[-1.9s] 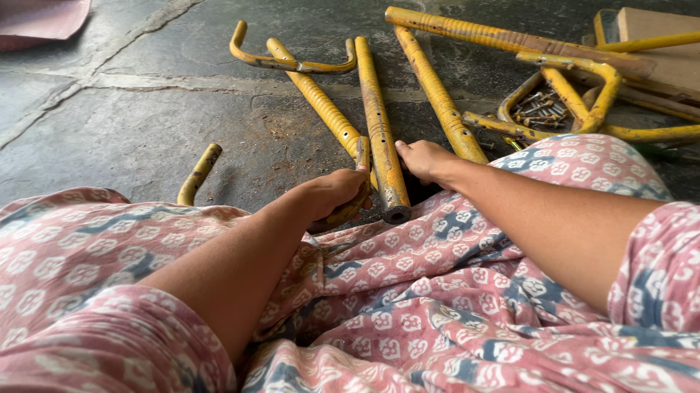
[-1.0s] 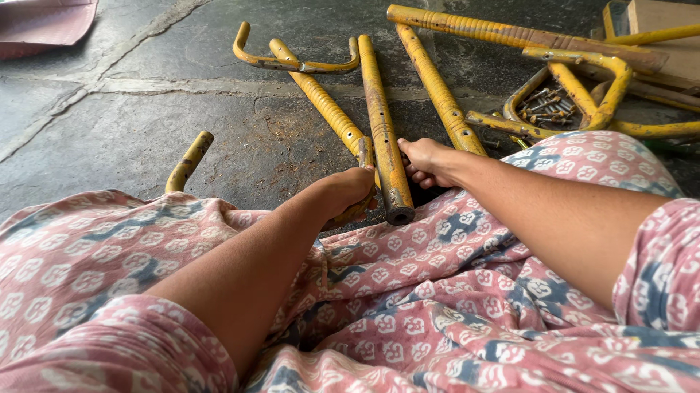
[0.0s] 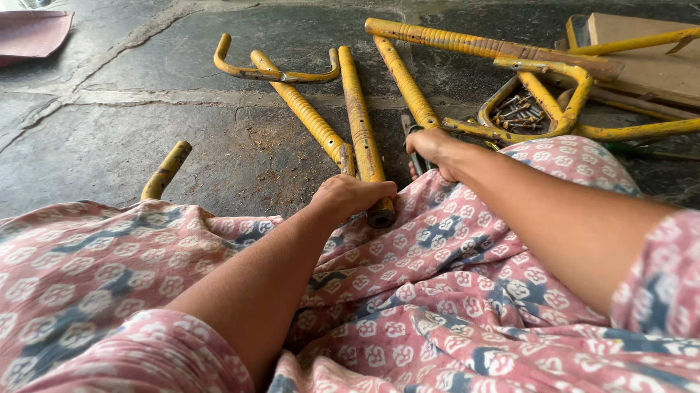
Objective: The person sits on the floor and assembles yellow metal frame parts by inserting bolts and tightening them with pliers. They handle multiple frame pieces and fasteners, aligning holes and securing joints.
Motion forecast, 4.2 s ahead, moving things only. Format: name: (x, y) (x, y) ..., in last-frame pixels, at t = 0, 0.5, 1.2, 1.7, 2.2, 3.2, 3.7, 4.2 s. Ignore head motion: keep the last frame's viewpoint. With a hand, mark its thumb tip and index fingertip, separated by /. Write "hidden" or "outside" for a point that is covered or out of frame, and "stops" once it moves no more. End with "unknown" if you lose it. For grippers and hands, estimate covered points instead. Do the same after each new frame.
large U-shaped yellow rusty tube: (346, 162) (343, 159) (339, 157) (337, 160) (335, 160) stops
green-handled pliers: (416, 147) (422, 170) (417, 174) (407, 183) (412, 177) (393, 191) (403, 178) (407, 184)
left hand: (393, 191)/(352, 197) (387, 192)/(349, 196) (380, 204)/(346, 198) (380, 206)/(344, 201) (375, 206)/(345, 203) (368, 210)/(335, 205) stops
right hand: (406, 149)/(407, 155) (413, 155)/(403, 164) (414, 156)/(404, 166) (392, 174)/(397, 175) (394, 167)/(400, 169) (379, 186)/(384, 185) (389, 168)/(394, 168) (390, 177)/(397, 177)

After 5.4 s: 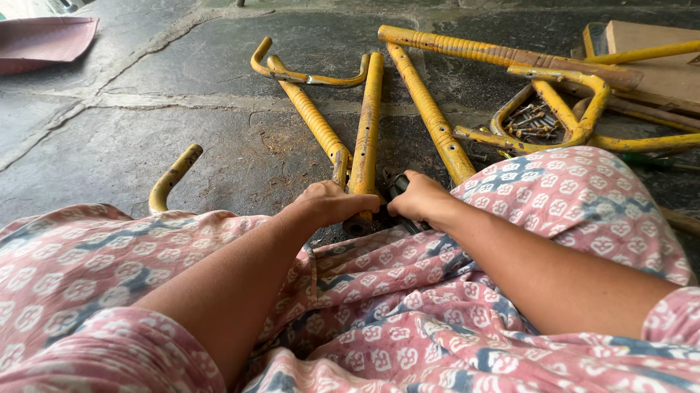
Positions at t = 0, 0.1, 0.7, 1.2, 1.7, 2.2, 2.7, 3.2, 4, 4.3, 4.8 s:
straight yellow metal tube with holes: (367, 136) (368, 136) (371, 130) (374, 125) (377, 129) (368, 129) (361, 129) (357, 127) (207, 106) (165, 125) (170, 136)
large U-shaped yellow rusty tube: (340, 168) (342, 167) (314, 219) (315, 211) (319, 224) (318, 227) (311, 230) (305, 221) (51, 145) (11, 184) outside
green-handled pliers: (401, 196) (399, 190) hidden hidden hidden hidden hidden hidden hidden hidden (380, 217)
left hand: (378, 205)/(336, 203) (373, 195)/(341, 215) (346, 173)/(346, 203) (355, 161)/(356, 190) (355, 168)/(359, 194) (354, 164)/(360, 193) (385, 166)/(362, 202) (346, 173)/(345, 192) (91, 156)/(84, 172) (18, 156)/(39, 190) outside
right hand: (392, 209)/(405, 183) (393, 207)/(408, 168) (359, 171)/(357, 187) (361, 157)/(356, 171) (368, 173)/(398, 147) (367, 175)/(390, 149) (383, 160)/(360, 173) (351, 150)/(344, 171) (197, 133)/(206, 136) (169, 152)/(178, 158) (159, 175)/(165, 192)

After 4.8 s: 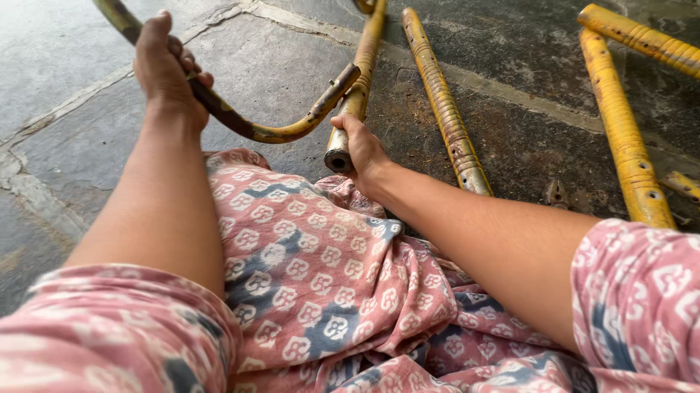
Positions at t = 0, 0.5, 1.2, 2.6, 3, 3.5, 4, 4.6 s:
straight yellow metal tube with holes: (360, 79) (359, 97) (402, 79) (378, 77) (382, 78) (386, 74) stops
large U-shaped yellow rusty tube: (203, 96) (231, 91) (275, 70) (269, 94) (279, 93) (292, 96) (296, 93) (301, 84)
green-handled pliers: (558, 199) (558, 199) (558, 199) (353, 134) (359, 130) (359, 138) (364, 136) (531, 149)
left hand: (165, 16)/(168, 45) (234, 36)/(241, 61) (291, 54)/(294, 84) (290, 80)/(295, 111) (299, 84)/(304, 114) (309, 79)/(309, 104) (313, 79)/(316, 103) (318, 77)/(320, 99)
right hand: (335, 117)/(332, 135) (388, 95)/(395, 94) (510, 229)/(584, 178) (362, 158)/(370, 156) (355, 139)/(362, 132) (364, 151)/(374, 140) (365, 157)/(377, 151) (517, 176)/(543, 161)

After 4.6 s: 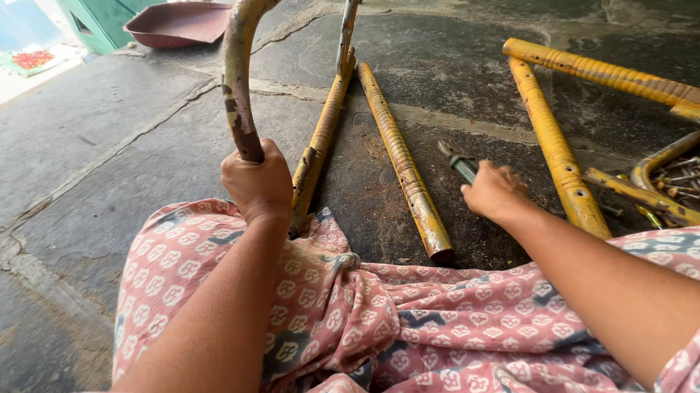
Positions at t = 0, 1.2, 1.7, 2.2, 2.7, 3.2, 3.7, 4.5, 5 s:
straight yellow metal tube with holes: (324, 131) (313, 143) (324, 137) (380, 126) (448, 135) (498, 138) (492, 150) (503, 161) (502, 160)
large U-shaped yellow rusty tube: (250, 153) (190, 166) (194, 181) (278, 211) (326, 198) (370, 249) (368, 258) (405, 273) (399, 271)
green-handled pliers: (464, 167) (467, 183) (467, 183) (467, 183) hidden hidden hidden hidden hidden
small metal bolt: hidden (280, 159) (280, 159) (280, 159) hidden hidden hidden (464, 192) (467, 193)
left hand: (263, 144)/(269, 162) (196, 148)/(207, 158) (198, 168)/(205, 171) (280, 192)/(283, 195) (328, 179)/(333, 198) (392, 226)/(388, 243) (417, 263)/(411, 324) (443, 181)/(450, 180) (450, 182)/(456, 184)
right hand: (462, 190)/(482, 173) (277, 220)/(298, 213) (296, 217)/(337, 196) (382, 188)/(381, 180) (452, 189)/(452, 194) (520, 182)/(507, 194) (514, 219)/(489, 214) (519, 233)/(493, 227) (517, 231)/(492, 225)

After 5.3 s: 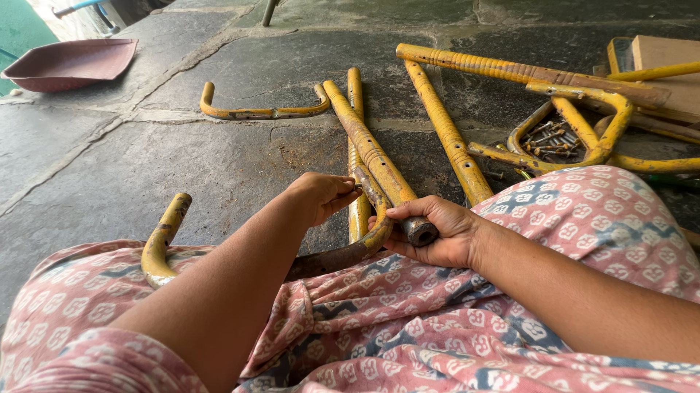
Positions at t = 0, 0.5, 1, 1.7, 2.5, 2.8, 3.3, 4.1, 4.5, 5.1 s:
left hand: (350, 180)/(356, 184) (355, 186)/(357, 186) (358, 183)/(355, 190) (345, 183)/(350, 176) (335, 176)/(353, 181) (335, 185)/(351, 192) (338, 174)/(352, 182) (348, 177)/(352, 182) (356, 194)/(357, 199) (344, 182)/(349, 191)
right hand: (390, 211)/(377, 211) (390, 213)/(376, 212) (390, 212)/(376, 213) (391, 213)/(376, 213) (388, 211)/(376, 212) (388, 211)/(375, 212) (387, 212)/(373, 213) (388, 213)/(375, 214) (388, 203)/(374, 212) (409, 181)/(374, 204)

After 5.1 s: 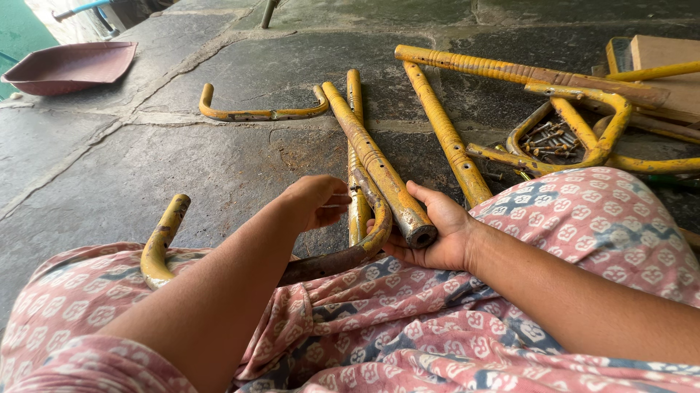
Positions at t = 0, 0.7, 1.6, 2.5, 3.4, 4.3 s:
left hand: (344, 182)/(349, 191) (356, 195)/(361, 195) (353, 182)/(352, 194) (353, 183)/(354, 194) (354, 190)/(356, 198) (357, 190)/(348, 191)

